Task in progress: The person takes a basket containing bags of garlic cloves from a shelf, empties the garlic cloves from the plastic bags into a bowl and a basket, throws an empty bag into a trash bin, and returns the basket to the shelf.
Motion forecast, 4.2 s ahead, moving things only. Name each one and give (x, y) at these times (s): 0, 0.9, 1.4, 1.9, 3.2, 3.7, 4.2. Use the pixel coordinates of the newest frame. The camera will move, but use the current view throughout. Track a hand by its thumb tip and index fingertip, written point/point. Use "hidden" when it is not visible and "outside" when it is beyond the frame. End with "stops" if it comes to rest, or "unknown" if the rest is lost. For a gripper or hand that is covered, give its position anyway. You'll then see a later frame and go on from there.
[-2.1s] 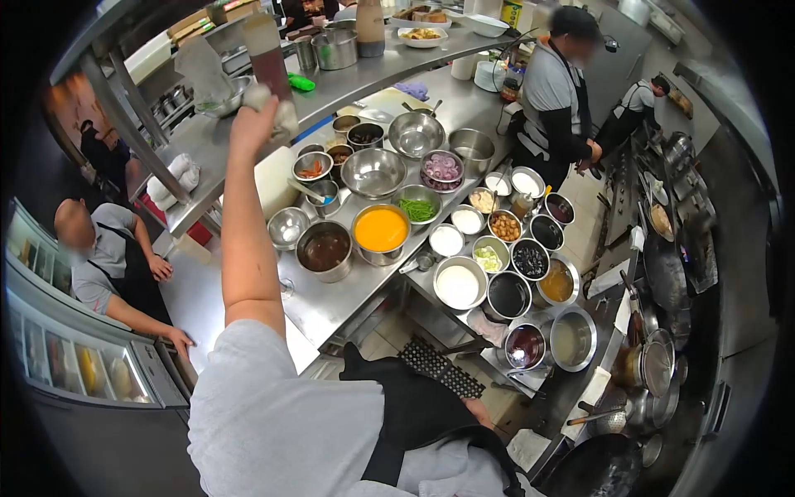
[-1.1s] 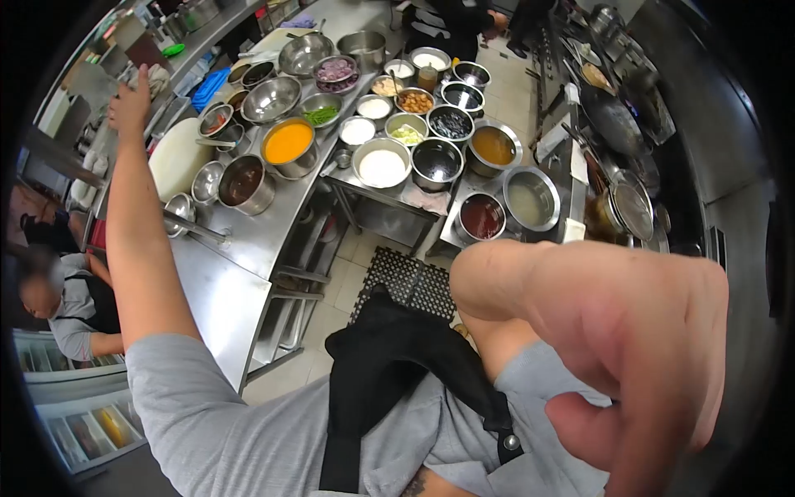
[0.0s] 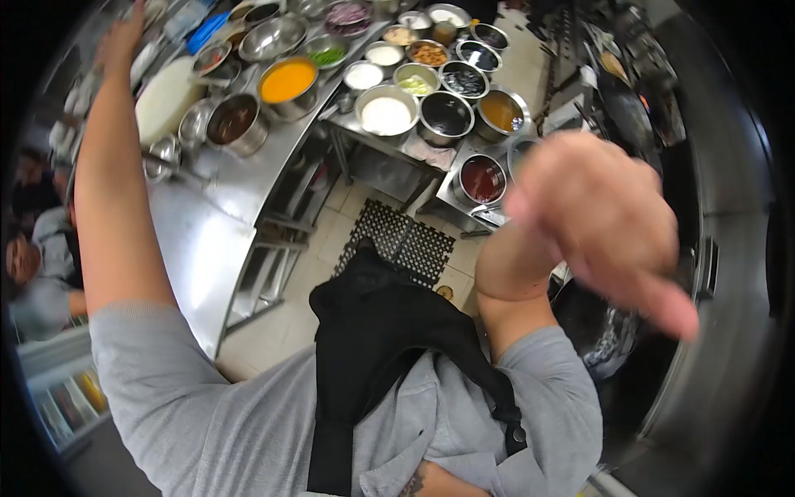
right hand: (649, 270)/(572, 248) (427, 167)/(428, 162) unknown

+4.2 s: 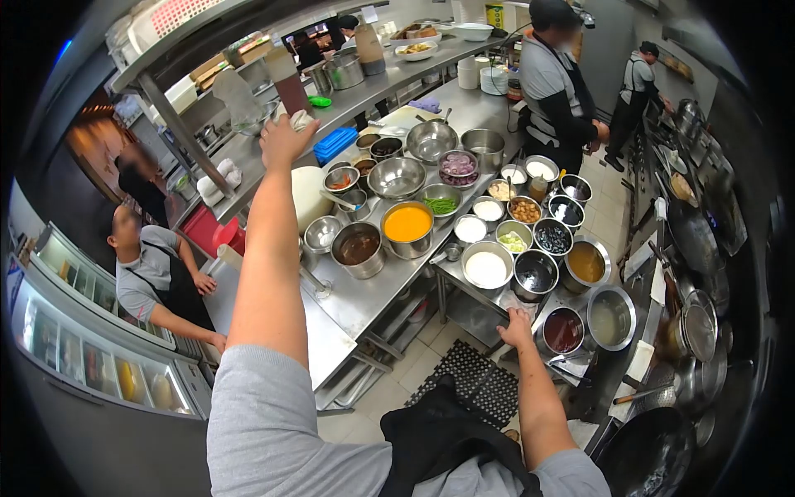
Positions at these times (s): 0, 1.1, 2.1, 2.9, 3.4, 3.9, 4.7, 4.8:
crumpled off-white cloth: (299, 121) (294, 123) (287, 121) stops
right hand: (499, 328)/(509, 310) (499, 329)/(510, 311) (501, 329)/(512, 312) (501, 330)/(512, 313) (502, 330)/(512, 312) (502, 330)/(512, 312) (502, 328)/(511, 313) (511, 318)/(521, 307)

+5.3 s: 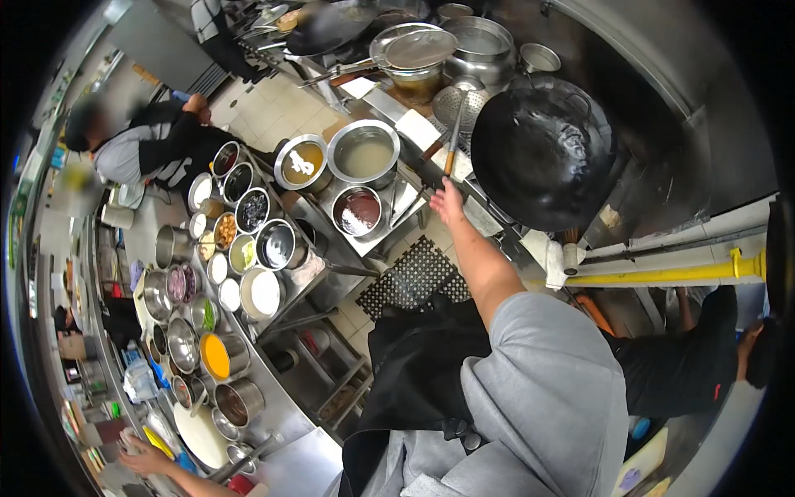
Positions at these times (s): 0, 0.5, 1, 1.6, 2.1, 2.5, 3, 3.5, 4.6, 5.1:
metal ladle with wooden handle: (455, 139) (446, 110) (473, 61) outside (453, 95) (454, 119) (454, 128) (453, 138) (453, 138) hidden
left hand: (131, 432)/(120, 444) (350, 356)/(344, 354) (343, 327)/(340, 324) (354, 295)/(350, 293) (348, 293)/(345, 289) (337, 338)/(336, 332) (314, 352)/(317, 355) (279, 323)/(274, 316) (353, 326)/(330, 296) (291, 353)/(312, 326)
right hand: (443, 178)/(440, 184) (442, 104)/(438, 116) (454, 77)/(455, 84) (472, 0)/(474, 6) (437, 106)/(439, 110) (447, 132)/(447, 140) (384, 265)/(396, 252) (266, 301)/(280, 291) (362, 333)/(371, 330) (349, 388)/(312, 374)

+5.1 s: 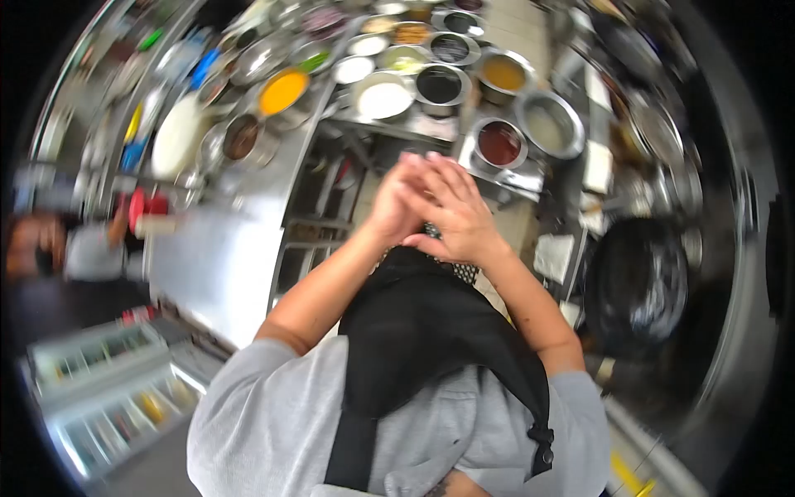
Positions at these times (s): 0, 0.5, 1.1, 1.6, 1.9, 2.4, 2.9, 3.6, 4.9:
left hand: (408, 154)/(452, 162) (324, 256)/(330, 259) (317, 325)/(330, 331) (414, 330)/(424, 328) (456, 283)/(461, 283) (437, 347)/(445, 340) (416, 376)/(419, 375) (300, 414)/(307, 414) (153, 332)/(157, 332)
right hand: (410, 237)/(403, 189) (421, 255)/(440, 250) (272, 236)/(264, 228) (261, 251)/(243, 253) (261, 251)/(245, 252) (254, 259)/(242, 252) (248, 272)/(239, 255) (224, 290)/(217, 282) (151, 311)/(158, 305)

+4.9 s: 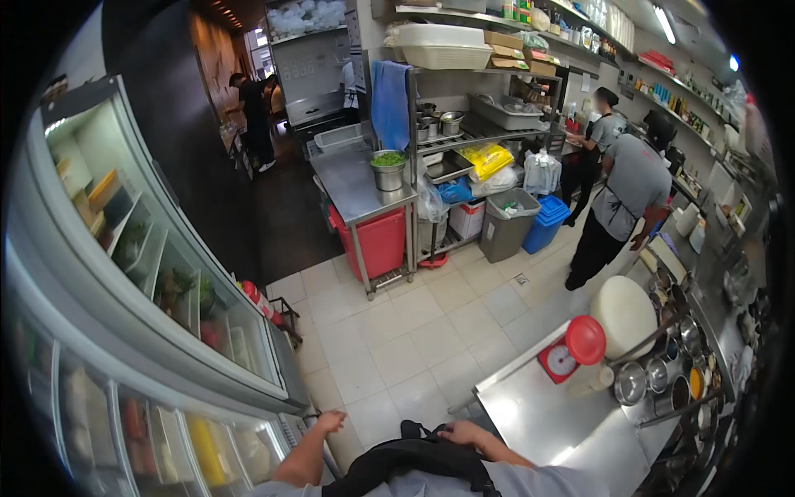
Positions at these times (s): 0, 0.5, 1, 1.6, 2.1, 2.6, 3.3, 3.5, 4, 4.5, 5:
left hand: (345, 415)/(345, 416) (322, 395)/(320, 396) (299, 248)/(299, 253) (356, 108)/(358, 106) (369, 65)/(371, 63) (387, 43)/(390, 46) (390, 44)/(393, 48) (389, 44)/(394, 47) (380, 41)/(390, 47) (382, 43)/(388, 47) (384, 52)/(381, 45)
right hand: (438, 433)/(444, 430) (376, 278)/(382, 279) (385, 178)/(388, 181) (428, 67)/(446, 61) (426, 57)/(444, 54) (420, 62)/(437, 64) (414, 56)/(433, 54) (403, 53)/(418, 49) (378, 47)/(386, 49) (407, 51)/(422, 39) (409, 52)/(423, 41)

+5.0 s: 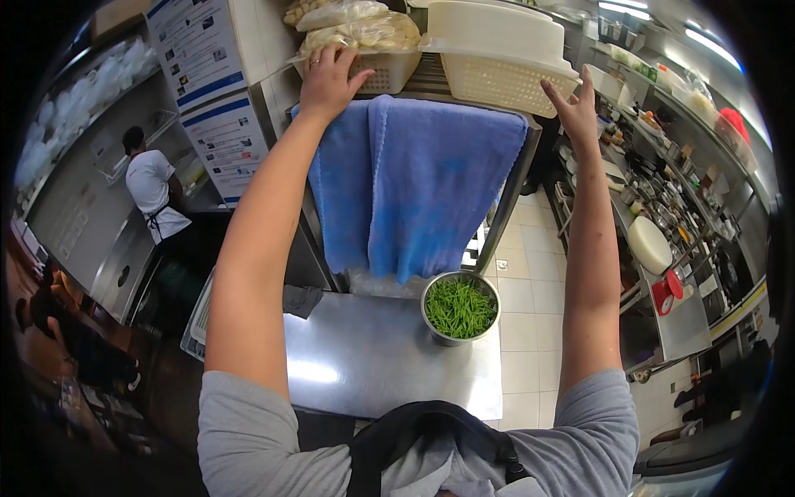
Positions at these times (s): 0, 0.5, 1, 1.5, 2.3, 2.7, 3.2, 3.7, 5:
beige perforated basket with bags of garlic: (370, 58) (368, 55) (366, 58) (367, 58) (352, 62) (348, 61) (342, 60) (334, 64) (310, 99)
left hand: (370, 69)/(349, 49) (345, 53)/(350, 48) (333, 53)/(341, 49) (334, 55)/(343, 48) (285, 47)/(280, 63) (293, 46)/(309, 48) (289, 55)/(306, 53) (273, 60)/(285, 59) (223, 96)/(242, 88)
right hand: (543, 84)/(582, 67) (553, 76)/(582, 70) (552, 86)/(606, 83) (532, 77)/(578, 69) (413, 44)/(414, 69) (392, 38)/(390, 51) (388, 40)/(379, 45) (383, 43)/(374, 46) (384, 66)/(370, 63)

